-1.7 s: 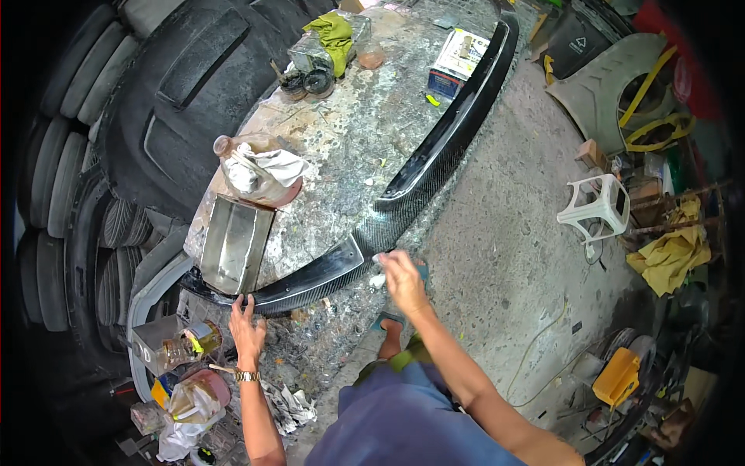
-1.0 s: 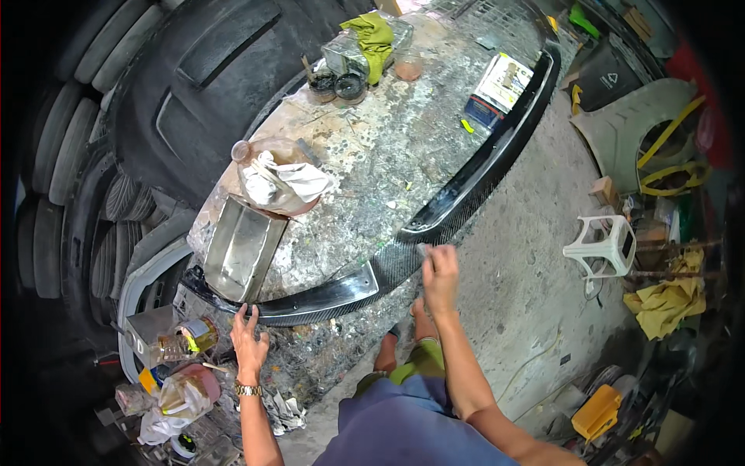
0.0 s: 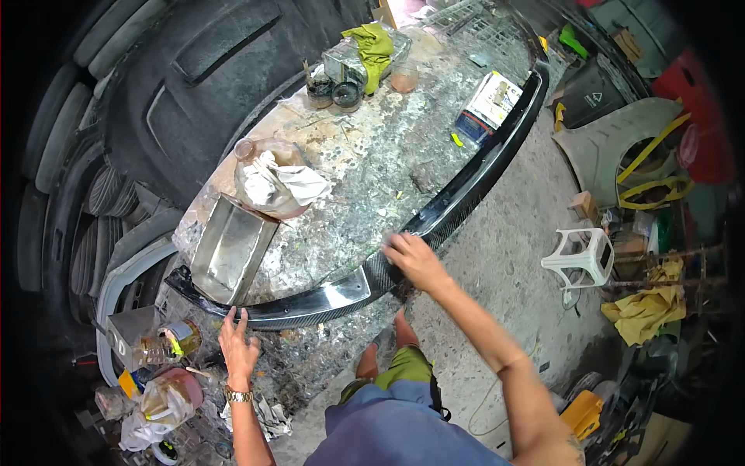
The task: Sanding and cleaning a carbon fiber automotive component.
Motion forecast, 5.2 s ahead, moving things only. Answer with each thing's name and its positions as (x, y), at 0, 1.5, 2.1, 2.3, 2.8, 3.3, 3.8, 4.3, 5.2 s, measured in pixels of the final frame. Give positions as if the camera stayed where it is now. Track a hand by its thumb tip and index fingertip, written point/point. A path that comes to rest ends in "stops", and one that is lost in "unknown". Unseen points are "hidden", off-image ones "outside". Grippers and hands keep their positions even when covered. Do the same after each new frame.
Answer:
small gray-white wiping rag: (388, 240) (463, 229) (445, 235) (371, 301) (358, 316) (390, 288) (380, 291) (387, 297) (252, 328)
left hand: (251, 338)/(243, 308) (240, 333)/(237, 303) (241, 330)/(239, 300) (239, 333)/(236, 304) (244, 332)/(238, 303) (242, 334)/(238, 305) (245, 333)/(240, 302) (246, 333)/(241, 304) (234, 322)/(234, 294)
right hand: (399, 254)/(393, 245) (462, 240)/(460, 232) (446, 250)/(444, 237) (379, 299)/(375, 290) (377, 308)/(375, 294) (393, 288)/(393, 275) (376, 296)/(377, 287) (384, 300)/(386, 291) (265, 333)/(259, 325)

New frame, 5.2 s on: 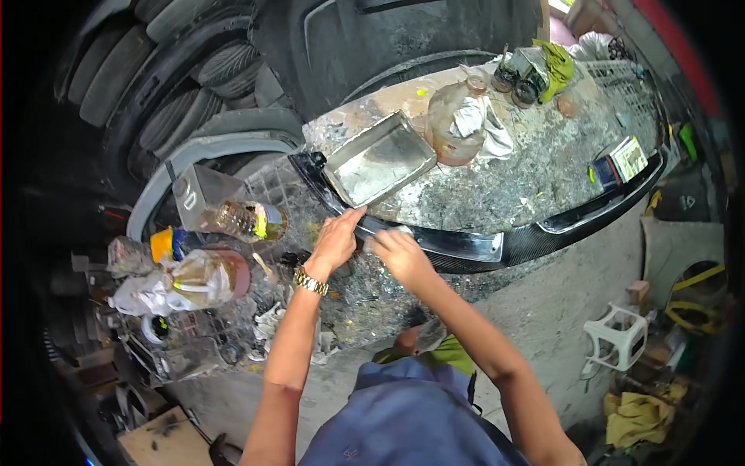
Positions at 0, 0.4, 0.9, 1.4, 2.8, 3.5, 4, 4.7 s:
small gray-white wiping rag: (371, 242) (425, 270) (498, 250) (400, 194) (324, 182) (378, 233) (441, 260) (537, 272)
left hand: (347, 231)/(362, 204) (354, 233)/(364, 208) (357, 230)/(368, 213) (377, 246)/(370, 225) (367, 333)/(361, 315) (355, 340)/(346, 321) (376, 356)/(365, 339) (407, 325)/(403, 327)
right hand: (383, 253)/(380, 243) (436, 271)/(427, 265) (503, 257)/(496, 257) (406, 200)/(395, 189) (321, 172)/(322, 173) (392, 244)/(391, 244) (469, 269)/(460, 265) (533, 269)/(531, 263)

